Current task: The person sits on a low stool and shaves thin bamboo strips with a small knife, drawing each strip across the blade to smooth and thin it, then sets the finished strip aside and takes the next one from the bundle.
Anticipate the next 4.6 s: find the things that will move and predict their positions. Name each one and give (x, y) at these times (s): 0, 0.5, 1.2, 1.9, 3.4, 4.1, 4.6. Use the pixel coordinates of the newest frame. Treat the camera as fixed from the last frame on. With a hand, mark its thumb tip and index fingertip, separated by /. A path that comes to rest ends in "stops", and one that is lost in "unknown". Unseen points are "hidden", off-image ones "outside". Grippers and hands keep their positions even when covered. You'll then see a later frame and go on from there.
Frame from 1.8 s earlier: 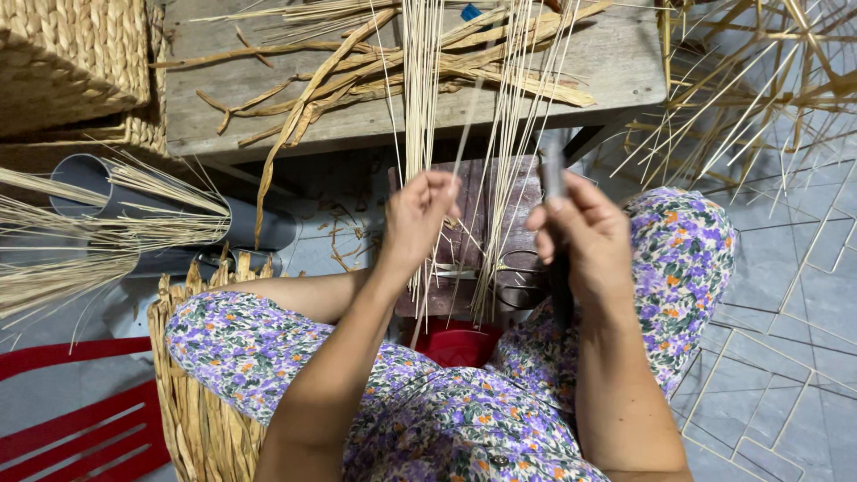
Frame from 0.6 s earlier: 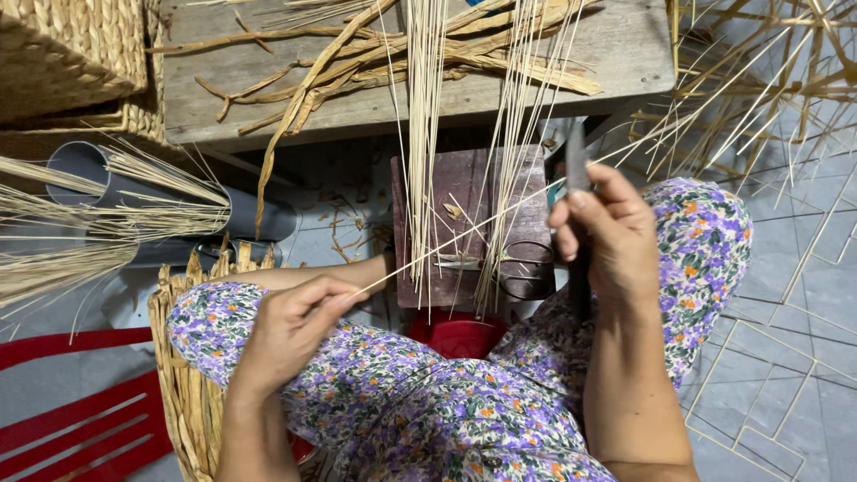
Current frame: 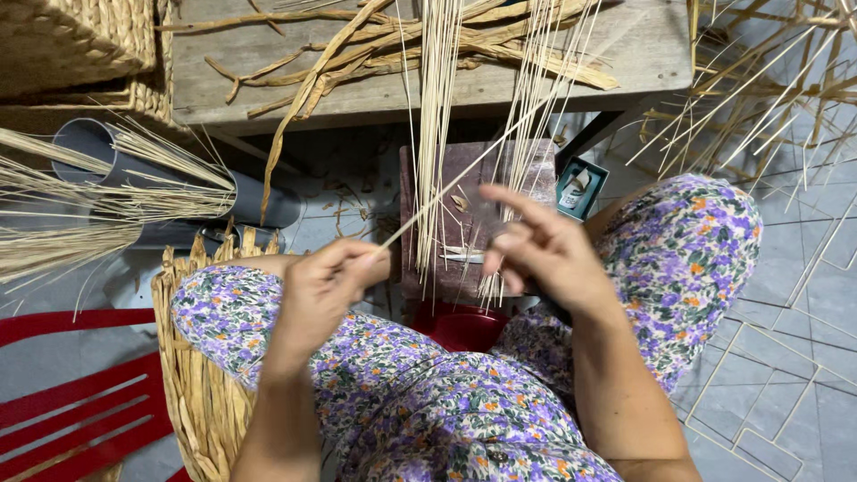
small black-handled knife: (516, 257) (541, 236) (497, 261) (583, 224) (530, 253) (524, 258) (513, 266)
thin bamboo strip: (462, 175) (509, 201) (477, 189) (499, 206) (497, 208) (481, 207) (448, 221)
left hand: (373, 260)/(381, 252) (391, 261)/(398, 254) (393, 252)/(399, 243) (360, 273)/(365, 263) (489, 209)/(483, 201) (457, 200)/(452, 204) (458, 185)/(454, 192)
right hand: (503, 241)/(488, 195) (534, 212)/(525, 184) (486, 247)/(472, 207) (579, 198)/(580, 161) (520, 232)/(503, 189) (512, 236)/(496, 195) (502, 250)/(480, 213)

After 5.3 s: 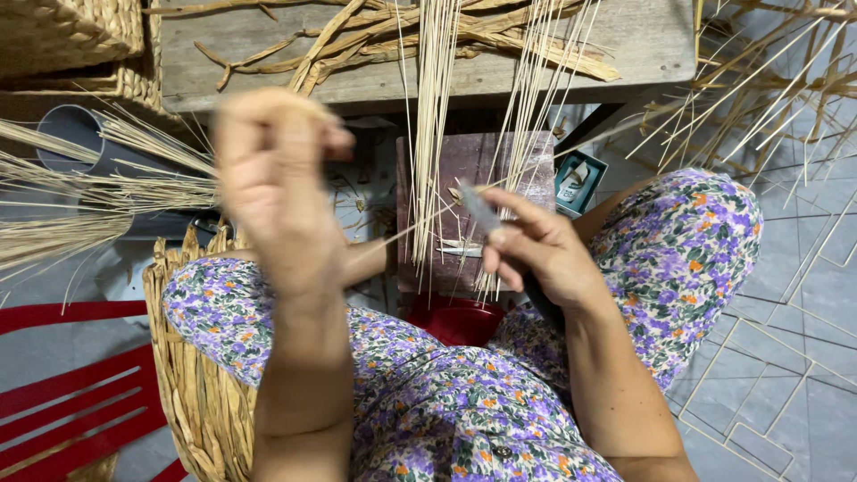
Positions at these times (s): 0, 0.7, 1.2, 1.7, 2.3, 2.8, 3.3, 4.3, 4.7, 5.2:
small black-handled knife: (509, 253) (496, 256) (513, 248) (513, 242) (510, 249) (568, 222) (553, 245) (615, 218) (499, 252) (650, 198)
thin bamboo strip: (422, 221) (307, 159) (389, 230) (487, 202) (489, 202) (465, 220) (423, 193) (399, 183) (482, 201) (517, 209)
left hand: (319, 114)/(325, 122) (407, 159)/(434, 145) (411, 190)/(426, 181) (426, 234)/(435, 228) (413, 262)/(425, 254) (361, 273)/(377, 273) (356, 264)/(370, 260) (343, 255)/(359, 253) (420, 259)/(434, 262) (371, 284)/(391, 284)
right hand: (496, 234)/(480, 191) (483, 229)/(471, 184) (497, 223)/(491, 170) (504, 217)/(496, 190) (494, 221)/(483, 193) (566, 195)/(561, 168) (541, 215)/(538, 171) (619, 180)/(624, 144) (483, 231)/(470, 201) (663, 163)/(670, 136)

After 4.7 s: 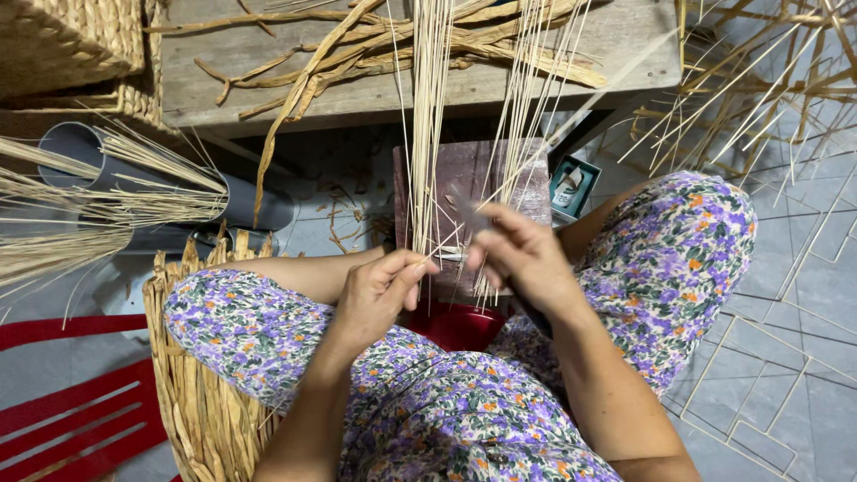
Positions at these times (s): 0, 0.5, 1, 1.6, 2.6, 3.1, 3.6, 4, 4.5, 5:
small black-handled knife: (498, 257) (644, 200) (628, 201) (524, 266) (502, 285) (502, 285) (502, 283) (503, 281) (521, 272) (521, 252)
thin bamboo strip: (479, 208) (515, 214) (448, 141) (489, 159) (482, 180) (484, 182) (484, 180) (483, 179) (483, 182) hidden
left hand: (420, 266)/(434, 269) (372, 292)/(392, 292) (450, 152)/(460, 136) (493, 187)/(511, 196) (491, 255)/(478, 241) (489, 256)/(488, 238) (491, 254)/(479, 239) (494, 253)/(479, 240) (468, 202)/(465, 201) (445, 157)/(428, 151)
right hand: (482, 236)/(468, 208) (656, 165)/(661, 139) (643, 158)/(646, 128) (515, 223)/(476, 214) (480, 259)/(456, 285) (481, 258)/(456, 284) (481, 256)/(461, 282) (482, 254)/(459, 282) (507, 220)/(478, 235) (523, 197)/(493, 200)

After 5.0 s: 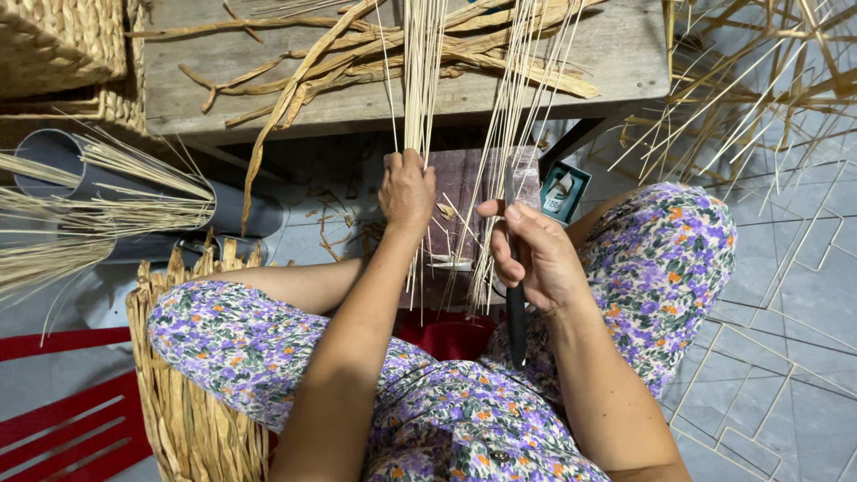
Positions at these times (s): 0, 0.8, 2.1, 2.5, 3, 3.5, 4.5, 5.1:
small black-handled knife: (513, 261) (513, 254) (572, 236) (654, 224) (487, 274) (655, 227) (624, 231) (459, 264)
thin bamboo strip: hidden (431, 139) (475, 223) (360, 246) (515, 192) (451, 231) (421, 249) (413, 250)
left hand: (436, 163)/(419, 157) (422, 158)/(422, 157) (333, 291)/(345, 275) (221, 328)/(232, 308) (381, 288)/(385, 271) (249, 319)/(259, 302) (279, 323)/(289, 307) (367, 301)/(375, 284)
right hand: (515, 207)/(485, 209) (510, 211)/(486, 204) (577, 199)/(568, 171) (679, 184)/(683, 146) (470, 256)/(454, 216) (682, 188)/(688, 149) (642, 184)/(638, 153) (436, 255)/(413, 223)

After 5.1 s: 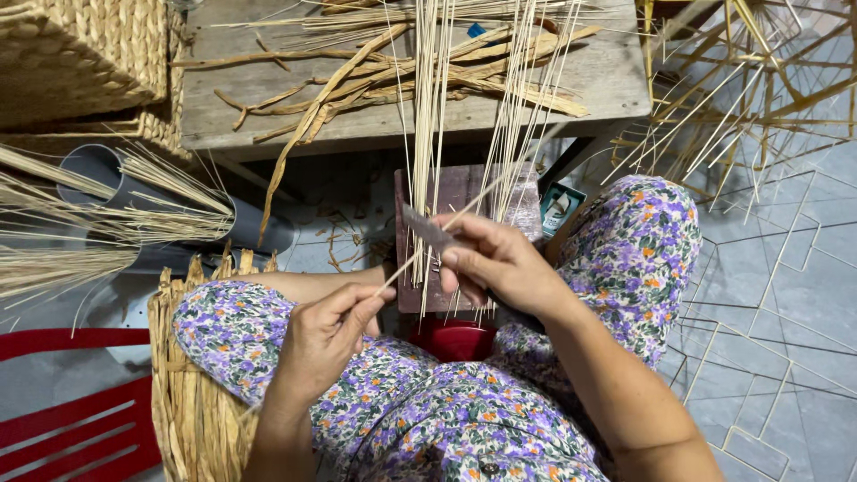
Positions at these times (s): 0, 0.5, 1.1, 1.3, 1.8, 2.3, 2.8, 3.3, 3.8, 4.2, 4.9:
small black-handled knife: (466, 262) (511, 225) (482, 258) (487, 255) (639, 184) (473, 261) (597, 223) (536, 225) (544, 221) (472, 259) (538, 229)
thin bamboo strip: (422, 252) (437, 218) (425, 236) (438, 225) (352, 246) (466, 199) (394, 208) (507, 187) (499, 194) (490, 174) (521, 179)
left hand: (377, 302)/(385, 287) (374, 271)/(378, 261) (388, 286)/(400, 283) (384, 286)/(399, 284) (303, 300)/(321, 299) (399, 280)/(414, 283) (362, 277)/(379, 278) (400, 280)/(413, 275) (383, 285)/(399, 282) (414, 271)/(428, 265) (395, 281)/(409, 277)
right hand: (445, 253)/(423, 225) (495, 193)/(482, 181) (465, 248)/(443, 215) (462, 232)/(442, 215) (652, 132)/(653, 105) (455, 248)/(434, 229) (603, 173)/(598, 136) (521, 199)/(510, 175) (535, 184)/(523, 162) (453, 246)/(432, 224) (526, 194)/(514, 167)

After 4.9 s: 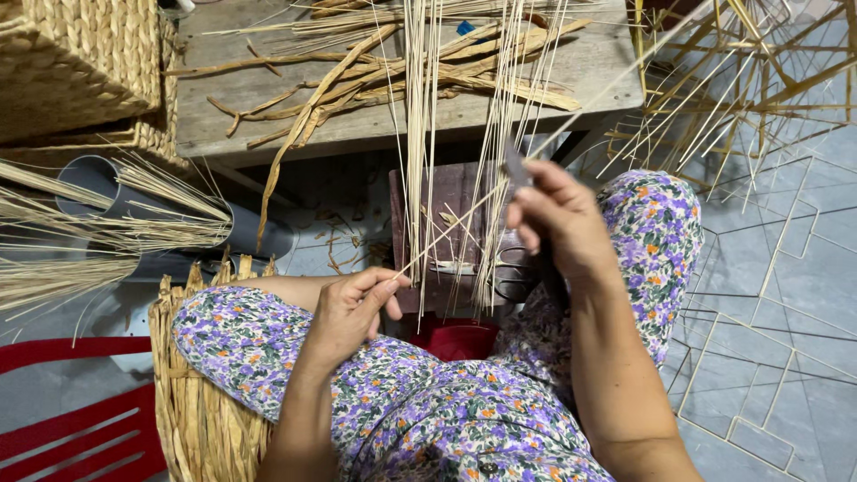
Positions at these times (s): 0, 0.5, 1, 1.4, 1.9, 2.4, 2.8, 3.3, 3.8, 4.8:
small black-handled knife: (534, 225) (507, 241) (496, 253) (491, 254) (545, 215) (513, 227) (450, 268) (494, 253) (529, 218) (476, 249)
thin bamboo strip: (516, 175) (504, 182) (494, 162) (513, 152) (534, 164) (497, 174) (478, 154) (487, 166) (525, 154) (465, 189)
left hand: (393, 281)/(408, 277) (413, 270)/(426, 264) (412, 270)/(425, 274) (414, 269)/(425, 274) (399, 279)/(410, 284) (388, 281)/(399, 286) (399, 277)/(409, 280) (390, 284)/(402, 287) (389, 289)/(400, 299) (379, 295)/(394, 301)
right hand: (522, 190)/(509, 164) (489, 215)/(474, 187) (472, 225)/(455, 214) (468, 241)/(450, 205) (529, 184)/(516, 159) (498, 196)/(484, 175) (425, 262)/(405, 243) (470, 233)/(455, 196) (511, 192)/(498, 168) (455, 231)/(438, 218)

